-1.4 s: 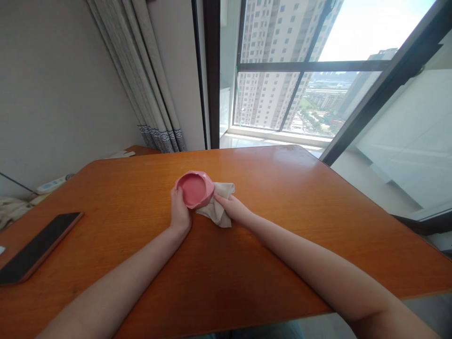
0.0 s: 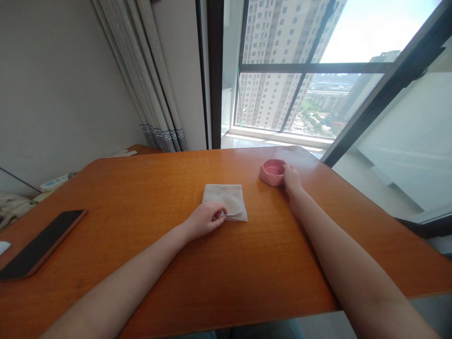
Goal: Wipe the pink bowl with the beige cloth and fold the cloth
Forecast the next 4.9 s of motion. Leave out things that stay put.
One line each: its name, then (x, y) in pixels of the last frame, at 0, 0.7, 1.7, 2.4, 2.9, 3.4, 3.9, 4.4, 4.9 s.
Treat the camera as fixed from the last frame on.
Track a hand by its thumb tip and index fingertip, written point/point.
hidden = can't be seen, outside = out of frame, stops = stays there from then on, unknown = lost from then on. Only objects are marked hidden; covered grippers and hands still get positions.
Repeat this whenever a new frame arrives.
beige cloth: (226, 201) (225, 202) (226, 193) (216, 199) (212, 194) (208, 189) (201, 190) (202, 193) (208, 195)
left hand: (225, 218)/(227, 218) (218, 198)/(215, 199) (204, 194)/(208, 192) (206, 197)/(198, 186) (186, 190)/(177, 191) (177, 188)/(176, 185) (203, 197)/(206, 192) (213, 203)/(216, 198) (202, 195)/(208, 188)

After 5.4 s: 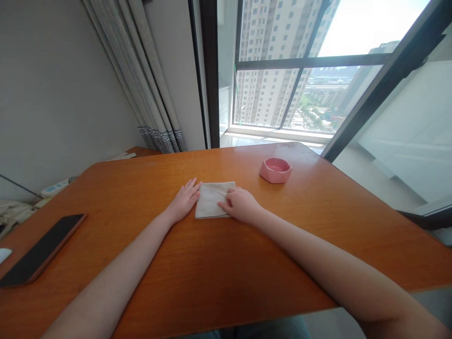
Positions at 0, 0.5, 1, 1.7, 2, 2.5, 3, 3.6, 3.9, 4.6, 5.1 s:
pink bowl: (275, 170) (275, 170) (275, 170) (275, 170) (275, 170) (275, 170) (274, 169) (212, 186) (194, 176) (142, 183) (142, 183)
beige cloth: (215, 200) (300, 204) (304, 205) (304, 205) (304, 205) (304, 205) (304, 205) (304, 205) (304, 205) (304, 205) (292, 208)
right hand: (221, 203)/(229, 208) (309, 208)/(304, 203) (219, 204)/(216, 195) (212, 207)/(209, 202) (213, 207)/(209, 202) (212, 206)/(208, 200) (270, 174)/(278, 171) (216, 202)/(219, 199) (224, 195)/(217, 182) (244, 182)/(240, 181) (276, 196)/(274, 195)

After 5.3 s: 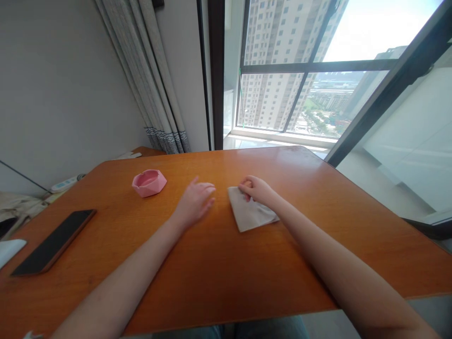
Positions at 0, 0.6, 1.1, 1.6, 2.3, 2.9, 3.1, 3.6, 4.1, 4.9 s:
pink bowl: (149, 183) (149, 183) (149, 183) (149, 183) (149, 183) (149, 183) (149, 183) (149, 183) (152, 181) (222, 183)
beige cloth: (251, 209) (201, 214) (124, 223) stops
left hand: (209, 199)/(213, 190) (204, 223)/(209, 222) (144, 221)/(136, 228) (196, 199)/(192, 203) (224, 193)/(227, 191) (225, 196)/(227, 195) (224, 195)/(226, 195) (212, 188)/(217, 182) (156, 186)/(150, 183) (228, 197)/(222, 195)
right hand: (244, 188)/(244, 188) (243, 190)/(239, 191) (242, 189)/(238, 190) (241, 189)/(239, 190) (223, 190)/(220, 185) (224, 191)/(224, 191) (224, 191)/(224, 191) (224, 191)/(223, 186) (225, 189)/(223, 188) (239, 170)/(232, 169)

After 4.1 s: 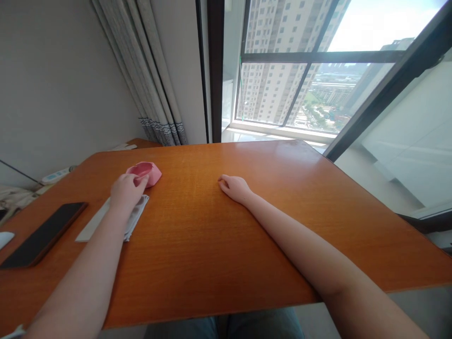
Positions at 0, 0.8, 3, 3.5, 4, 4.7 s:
pink bowl: (145, 174) (218, 177) (223, 184) (219, 180) (205, 176) (201, 174)
beige cloth: (113, 219) (113, 219) hidden (227, 181) (214, 181) (211, 183)
left hand: (149, 180)/(143, 177) (223, 191)/(218, 189) (199, 174)/(199, 175) (213, 184)/(211, 176) (204, 180)/(197, 172) (197, 179)/(190, 168)
right hand: (221, 183)/(219, 183) (236, 164)/(229, 163) unknown

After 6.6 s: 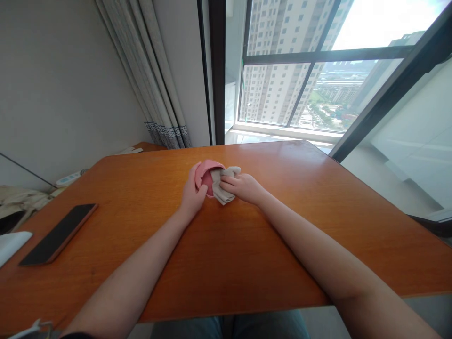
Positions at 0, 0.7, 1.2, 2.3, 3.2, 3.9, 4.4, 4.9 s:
beige cloth: (223, 185) (223, 184) (221, 184) (220, 186) (220, 186) (222, 181) (207, 195) (213, 192)
right hand: (228, 186)/(222, 187) (225, 185)/(224, 187) (224, 186)/(221, 186) (222, 189)/(219, 189) (223, 189)/(221, 190) (224, 186)/(221, 184) (212, 196)/(207, 193) (216, 188)/(214, 188)

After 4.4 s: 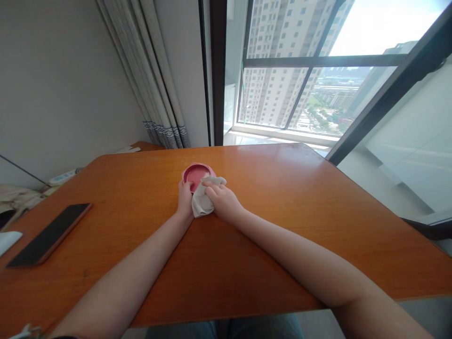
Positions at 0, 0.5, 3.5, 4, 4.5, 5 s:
beige cloth: (205, 196) (211, 193) (206, 198) (218, 195) (239, 166) (225, 181)
right hand: (209, 197)/(205, 194) (214, 189)/(212, 189) (208, 196)/(202, 187) (215, 193)/(211, 189) (236, 167)/(232, 157) (212, 183)/(207, 182)

